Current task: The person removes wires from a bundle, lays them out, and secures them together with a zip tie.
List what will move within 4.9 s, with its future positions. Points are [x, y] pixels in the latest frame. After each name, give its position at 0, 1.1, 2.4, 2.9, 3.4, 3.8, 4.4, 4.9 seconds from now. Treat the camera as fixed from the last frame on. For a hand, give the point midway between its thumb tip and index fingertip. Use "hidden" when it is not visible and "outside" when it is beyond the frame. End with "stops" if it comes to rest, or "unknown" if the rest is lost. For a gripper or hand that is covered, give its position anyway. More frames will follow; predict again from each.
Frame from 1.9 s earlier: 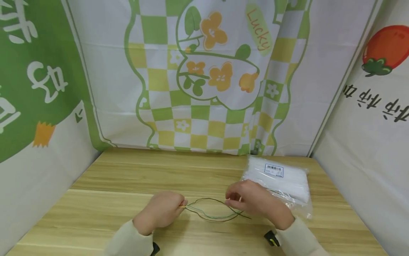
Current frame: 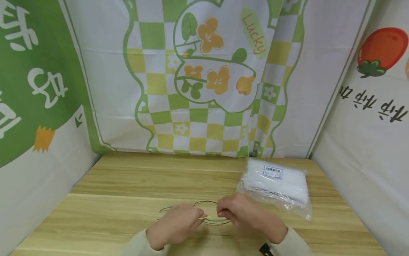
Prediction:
yellow wire: [208, 217] [206, 208] [208, 206] [206, 207] [207, 210] [208, 211] [207, 209] [205, 207]
left hand: [194, 221] [172, 214] [167, 213] [168, 214] [166, 212] [167, 214] [173, 218] [166, 207]
right hand: [214, 213] [229, 208] [232, 207] [233, 208] [235, 207] [236, 209] [229, 212] [230, 211]

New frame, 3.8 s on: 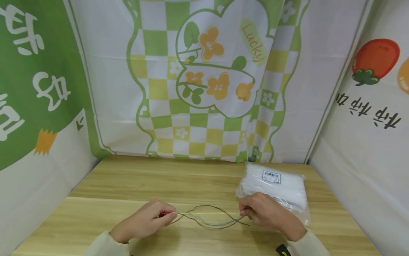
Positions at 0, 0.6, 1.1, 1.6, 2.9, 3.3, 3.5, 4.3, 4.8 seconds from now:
red wire: [162, 214] hidden hidden [185, 219] hidden [208, 228] [209, 230] [213, 222] [211, 217]
left hand: [167, 217] [173, 221] [166, 210] [178, 218] [198, 232] [196, 231] [196, 232] [185, 229] [183, 220]
right hand: [236, 212] [228, 216] [230, 215] [214, 221] [204, 230] [205, 229] [208, 228] [230, 217] [232, 217]

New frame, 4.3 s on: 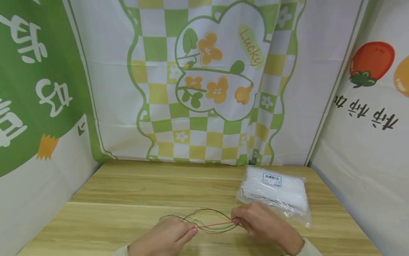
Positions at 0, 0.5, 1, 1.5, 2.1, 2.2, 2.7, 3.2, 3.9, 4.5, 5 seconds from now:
left hand: [185, 232] [183, 223] [179, 234] [187, 238] [185, 240] [186, 238] [181, 233] [175, 227] [154, 232] [154, 226] [156, 228]
right hand: [230, 220] [233, 220] [231, 220] [227, 226] [232, 221] [233, 219] [236, 217] [236, 215] [241, 216] [237, 221] [237, 224]

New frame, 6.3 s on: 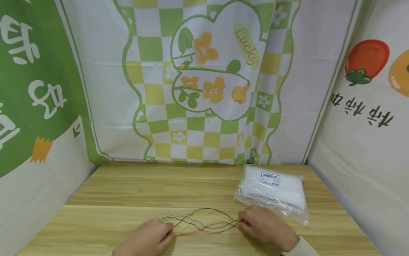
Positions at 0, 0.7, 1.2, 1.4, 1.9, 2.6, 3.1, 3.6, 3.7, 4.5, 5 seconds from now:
left hand: [168, 235] [204, 224] [208, 227] [210, 230] [205, 236] [199, 247] [192, 241] [187, 248] [186, 247] [165, 233] [170, 231]
right hand: [233, 224] [201, 241] [203, 237] [207, 236] [203, 233] [202, 247] [208, 236] [220, 248] [221, 249] [217, 253] [222, 244]

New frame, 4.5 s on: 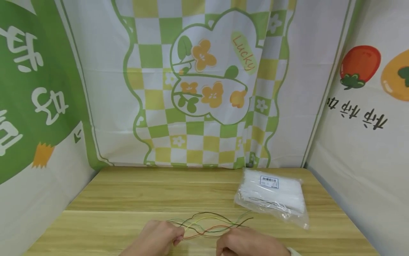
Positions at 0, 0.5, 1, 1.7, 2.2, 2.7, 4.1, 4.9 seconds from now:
bunch of thin colored wires: [204, 224] [204, 224] [204, 224] [204, 224] [204, 224] [204, 224] [206, 206] [204, 207]
red wire: [204, 232] [204, 232] [204, 232] [204, 232] [204, 232] [204, 232] [205, 226] [211, 222]
white wire: [201, 237] [202, 236] [203, 236] [204, 236] [206, 235] [207, 235] [206, 235] [211, 229]
left hand: [165, 237] [171, 235] [173, 237] [175, 239] [177, 241] [181, 237] [188, 222] [193, 220]
right hand: [217, 255] [222, 247] [226, 238] [229, 239] [228, 239] [225, 240] [229, 222] [251, 203]

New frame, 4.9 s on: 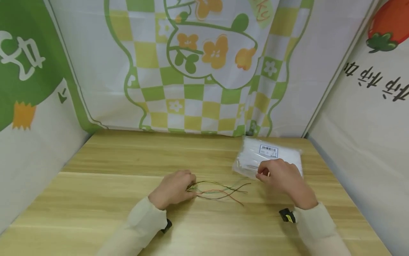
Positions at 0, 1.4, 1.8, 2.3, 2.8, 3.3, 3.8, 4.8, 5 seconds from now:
yellow wire: [204, 183] [207, 191] stops
white zip tie: hidden hidden hidden hidden hidden hidden [260, 166] [215, 233] [210, 237]
right hand: [250, 176] [262, 172] [260, 170] [260, 166] [260, 169] [259, 162] [249, 166] [206, 221] [202, 225]

